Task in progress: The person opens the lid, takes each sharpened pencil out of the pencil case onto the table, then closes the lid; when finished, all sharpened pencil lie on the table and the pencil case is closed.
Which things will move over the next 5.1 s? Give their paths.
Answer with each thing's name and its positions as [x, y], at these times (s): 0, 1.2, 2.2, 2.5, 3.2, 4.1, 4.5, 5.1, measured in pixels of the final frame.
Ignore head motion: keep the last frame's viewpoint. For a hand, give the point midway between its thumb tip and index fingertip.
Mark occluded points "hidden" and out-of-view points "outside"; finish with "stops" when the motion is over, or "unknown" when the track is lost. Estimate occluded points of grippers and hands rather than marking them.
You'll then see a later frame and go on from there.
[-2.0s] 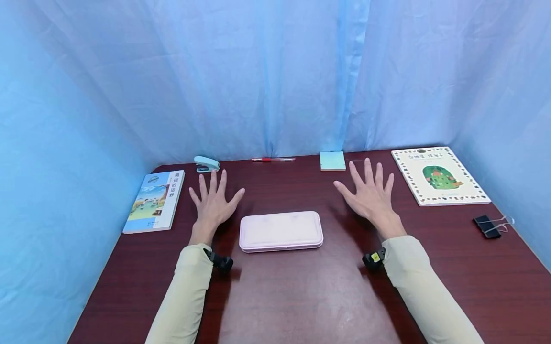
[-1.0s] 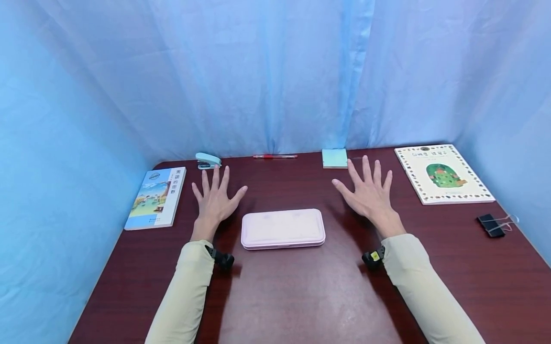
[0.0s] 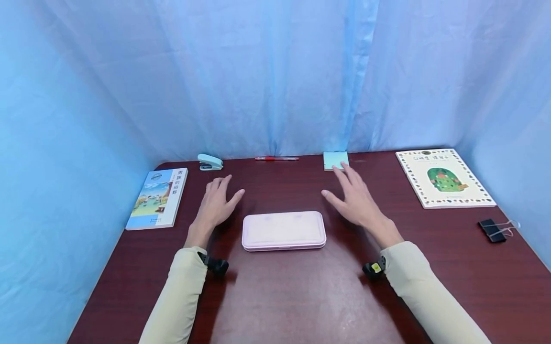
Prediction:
pink pencil case: [283, 231] [284, 227] [283, 227] [283, 227] [284, 222] [284, 213] stops
dark blue pencil with white lettering: hidden hidden hidden hidden hidden [283, 219] [283, 219] [355, 208]
left hand: [243, 184] [266, 224] [266, 224] [266, 224] [261, 221] stops
right hand: [332, 179] [307, 226] [306, 228] [306, 226] [315, 197] [303, 221] [305, 222] [373, 209]

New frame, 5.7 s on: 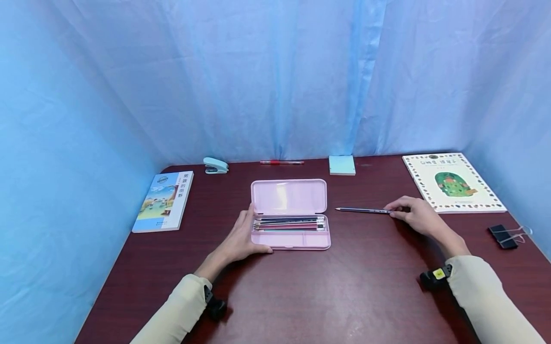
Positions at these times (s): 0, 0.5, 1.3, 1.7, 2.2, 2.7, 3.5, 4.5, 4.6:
dark green pencil: hidden hidden [290, 225] [310, 219] [373, 221] stops
right hand: [391, 211] [371, 204] [311, 225] [331, 219] [394, 222] [397, 222] [330, 223] [313, 229] [313, 229]

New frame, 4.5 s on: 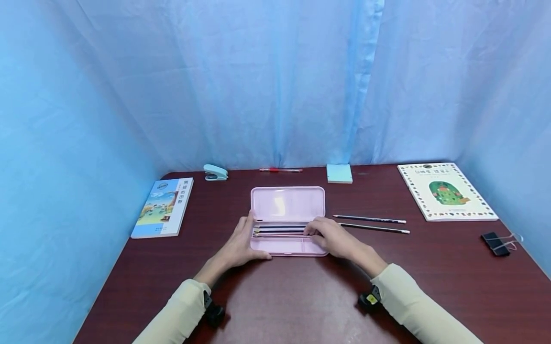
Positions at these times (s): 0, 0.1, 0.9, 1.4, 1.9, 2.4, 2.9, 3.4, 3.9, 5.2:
pink pencil with dark end: [288, 235] [289, 236] [369, 232] [375, 237] stops
navy pencil: hidden hidden hidden hidden hidden hidden [288, 233] [287, 236] [287, 237] [381, 250]
right hand: [312, 235] [312, 234] [390, 236] [397, 237] [378, 228] [312, 234] [307, 230] [307, 234] [308, 233] [400, 247]

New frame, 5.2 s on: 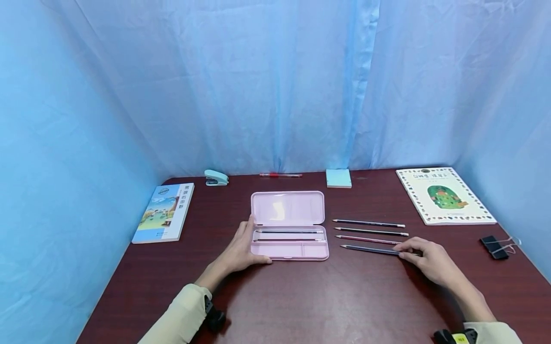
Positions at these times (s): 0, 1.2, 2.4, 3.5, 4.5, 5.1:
pink pencil with white eraser: hidden hidden [289, 241] [330, 238] [388, 265] [382, 263]
right hand: [399, 250] [325, 235] [306, 240] [348, 236] [402, 262] [394, 248]

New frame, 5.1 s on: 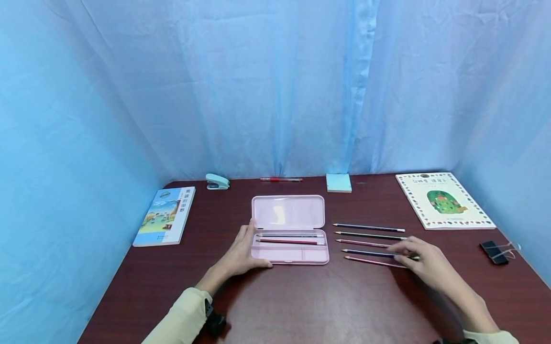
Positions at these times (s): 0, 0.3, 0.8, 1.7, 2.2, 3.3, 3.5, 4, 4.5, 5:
red pencil: [289, 242] [289, 242] [289, 243] [294, 240] [338, 250] [385, 277] [396, 278] stops
right hand: [394, 252] [351, 241] [308, 242] [311, 240] [357, 250] [403, 274] [395, 265] [321, 243] [302, 241] [303, 243]

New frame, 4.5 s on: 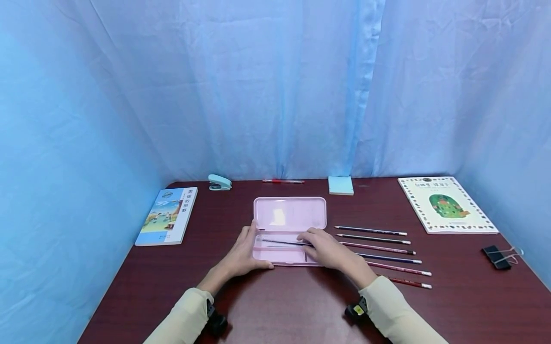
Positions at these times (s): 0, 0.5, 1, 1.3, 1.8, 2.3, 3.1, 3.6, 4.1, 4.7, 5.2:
dark striped pencil: [294, 243] [291, 245] [295, 241] [312, 238] [361, 259] [390, 292] [392, 295] [404, 298] stops
right hand: [304, 243] [305, 245] [310, 242] [329, 238] [379, 261] [407, 291] [405, 284] [340, 254] [300, 249] [307, 244] [313, 241]

